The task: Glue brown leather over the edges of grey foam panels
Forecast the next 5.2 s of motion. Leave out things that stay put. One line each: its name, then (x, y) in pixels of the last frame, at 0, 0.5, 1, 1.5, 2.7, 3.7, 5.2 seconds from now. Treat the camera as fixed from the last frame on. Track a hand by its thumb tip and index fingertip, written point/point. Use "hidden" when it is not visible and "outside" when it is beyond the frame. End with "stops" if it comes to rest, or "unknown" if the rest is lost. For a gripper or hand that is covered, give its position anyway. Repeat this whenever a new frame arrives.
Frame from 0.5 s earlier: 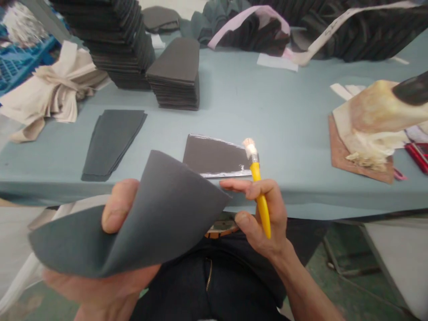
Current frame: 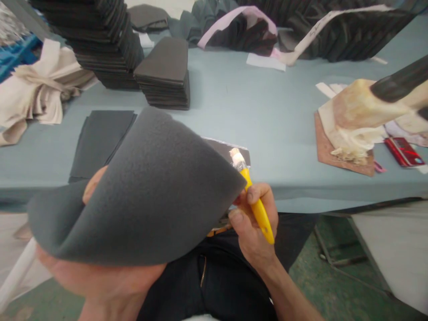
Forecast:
yellow-handled glue brush: (251, 193) (275, 195) (267, 186) (288, 188) (328, 252) (306, 152) (271, 145)
brown leather piece with dark grey backing: (144, 196) (202, 213) (205, 199) (216, 198) (249, 158) (226, 151) (217, 154)
left hand: (54, 201)/(98, 184) (162, 209)/(167, 210) (167, 198)/(158, 183) (162, 210)/(173, 191) unknown
right hand: (228, 209)/(245, 205) (245, 198)/(260, 205) (240, 192)/(256, 200) (263, 188)/(277, 196) (326, 251)/(294, 228) (277, 154)/(291, 156) (253, 154)/(265, 154)

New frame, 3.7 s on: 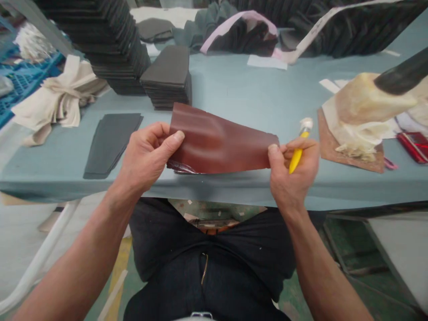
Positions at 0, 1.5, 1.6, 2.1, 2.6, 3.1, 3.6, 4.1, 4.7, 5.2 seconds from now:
yellow-handled glue brush: (300, 145) (269, 141) (269, 141) (270, 141) (269, 140) (269, 140) (266, 140) (265, 139) (266, 137) (266, 135)
brown leather piece with dark grey backing: (221, 145) (216, 151) stops
left hand: (195, 135)/(180, 142) (187, 152)/(175, 158) (186, 152)/(174, 159) (183, 154)/(174, 159) (183, 156)/(178, 160) stops
right hand: (272, 148)/(286, 151) (252, 151)/(264, 151) (253, 152)/(264, 149) (253, 153)/(261, 150) (252, 153)/(263, 149) (251, 151)/(263, 147) (251, 151)/(260, 147) (253, 153)/(258, 148) (253, 153)/(258, 149) (252, 153)/(255, 149)

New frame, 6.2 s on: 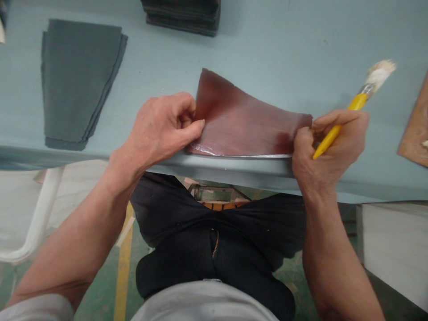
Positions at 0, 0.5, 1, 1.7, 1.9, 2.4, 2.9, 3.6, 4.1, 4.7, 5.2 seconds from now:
left hand: (196, 128)/(190, 127) (200, 128)/(195, 126) (201, 127)/(195, 126) (200, 126)/(194, 126) (201, 126)/(194, 126) (198, 125)/(188, 126) (198, 124)/(191, 126) (198, 122)/(192, 126) (198, 120)/(193, 125) stops

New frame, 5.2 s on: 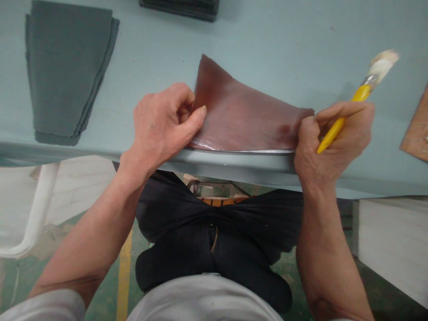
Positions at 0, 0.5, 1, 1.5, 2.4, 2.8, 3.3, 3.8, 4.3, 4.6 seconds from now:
yellow-handled glue brush: (358, 100) (357, 100) (358, 100) (357, 99) (355, 101) (352, 103) (351, 105) (359, 99) stops
left hand: (198, 112)/(189, 118) (197, 112)/(188, 119) (197, 112)/(189, 118) (196, 113)/(185, 119) (198, 114)/(186, 124) (201, 114)/(184, 125) (201, 114)/(185, 125) (201, 116)/(189, 121) (203, 119)/(187, 122) (205, 118)/(189, 123)

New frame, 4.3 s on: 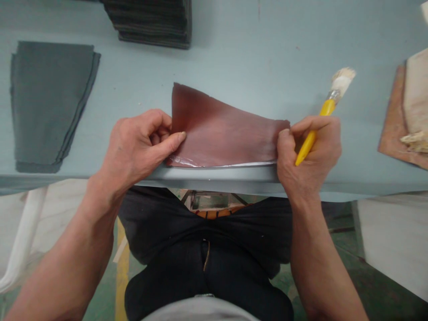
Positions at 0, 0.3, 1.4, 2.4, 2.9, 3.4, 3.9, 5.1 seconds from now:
left hand: (185, 138)/(170, 142) (186, 138)/(171, 143) (183, 136)/(170, 141) (179, 133)/(171, 139) (180, 131)/(172, 138) stops

